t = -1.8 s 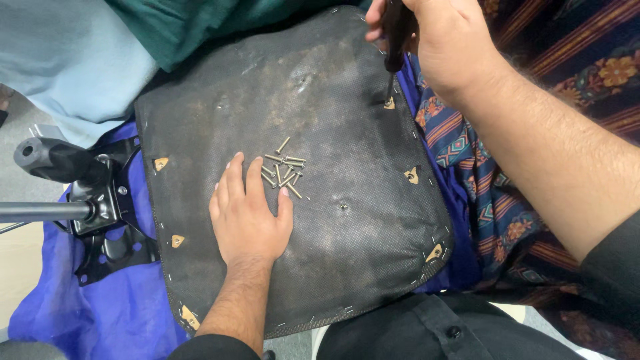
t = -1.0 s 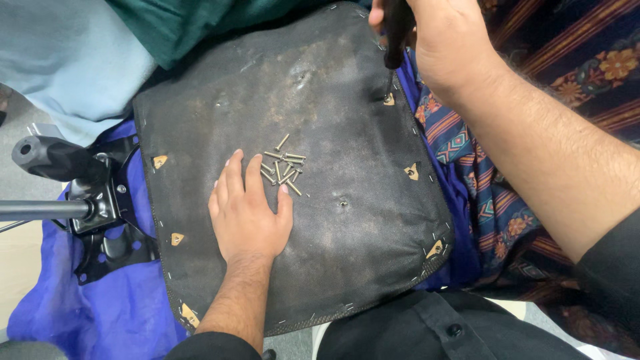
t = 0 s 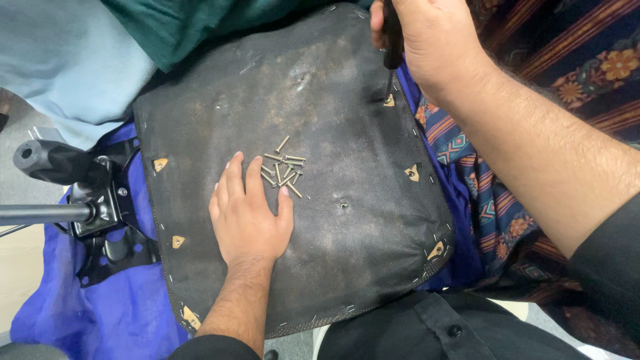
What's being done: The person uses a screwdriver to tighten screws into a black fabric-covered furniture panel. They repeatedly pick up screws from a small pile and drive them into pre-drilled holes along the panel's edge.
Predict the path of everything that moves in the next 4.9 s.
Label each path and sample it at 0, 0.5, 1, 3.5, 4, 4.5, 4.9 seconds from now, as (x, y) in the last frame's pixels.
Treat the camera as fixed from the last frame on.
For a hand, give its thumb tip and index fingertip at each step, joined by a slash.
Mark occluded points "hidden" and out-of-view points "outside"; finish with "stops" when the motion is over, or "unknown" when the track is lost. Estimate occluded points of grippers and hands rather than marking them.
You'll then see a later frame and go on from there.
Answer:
black-handled screwdriver: (393, 44) (390, 44) (386, 46) (401, 52) (401, 50) (402, 48) (405, 54)
right hand: outside/(378, 22) outside/(372, 9) outside/(372, 17) outside/(405, 13) unknown

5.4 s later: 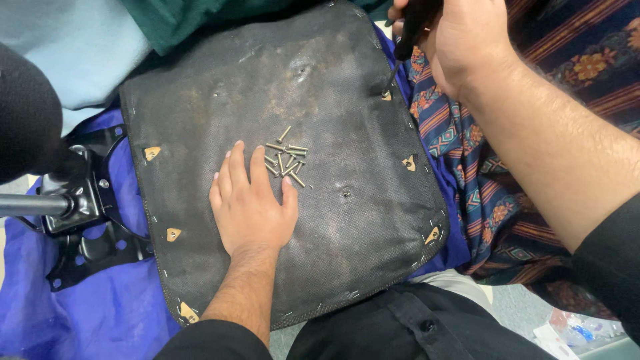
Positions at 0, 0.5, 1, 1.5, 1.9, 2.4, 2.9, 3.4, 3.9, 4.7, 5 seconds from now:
right hand: outside outside outside outside/(396, 0) outside outside/(420, 0) outside outside outside outside outside

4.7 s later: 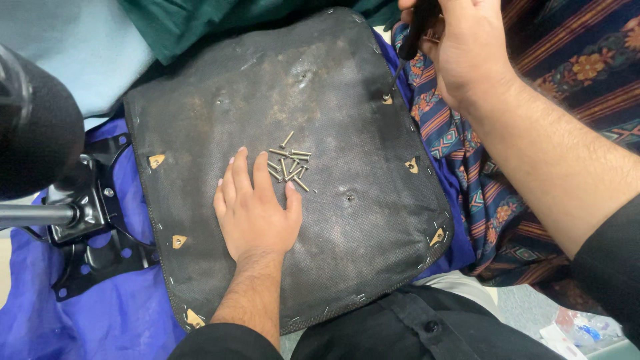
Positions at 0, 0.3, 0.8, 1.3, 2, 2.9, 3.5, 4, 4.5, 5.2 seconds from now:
right hand: outside outside outside outside outside outside outside outside/(413, 2) outside outside

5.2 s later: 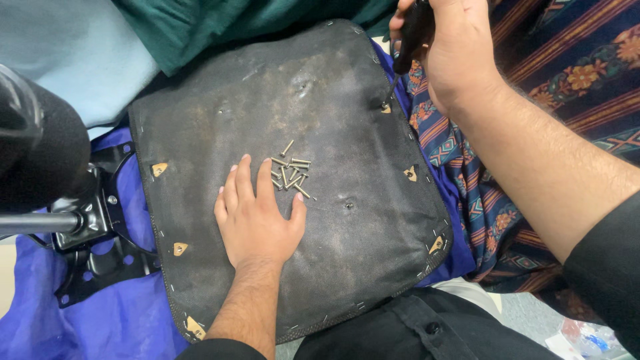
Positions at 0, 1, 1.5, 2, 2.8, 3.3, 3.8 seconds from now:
black-handled screwdriver: (407, 54) (409, 55) (404, 59) (400, 56) (394, 56) (401, 59) (393, 59)
right hand: outside/(414, 8) outside outside/(399, 22) outside/(399, 9) outside/(387, 28) outside/(399, 19) outside/(383, 23)

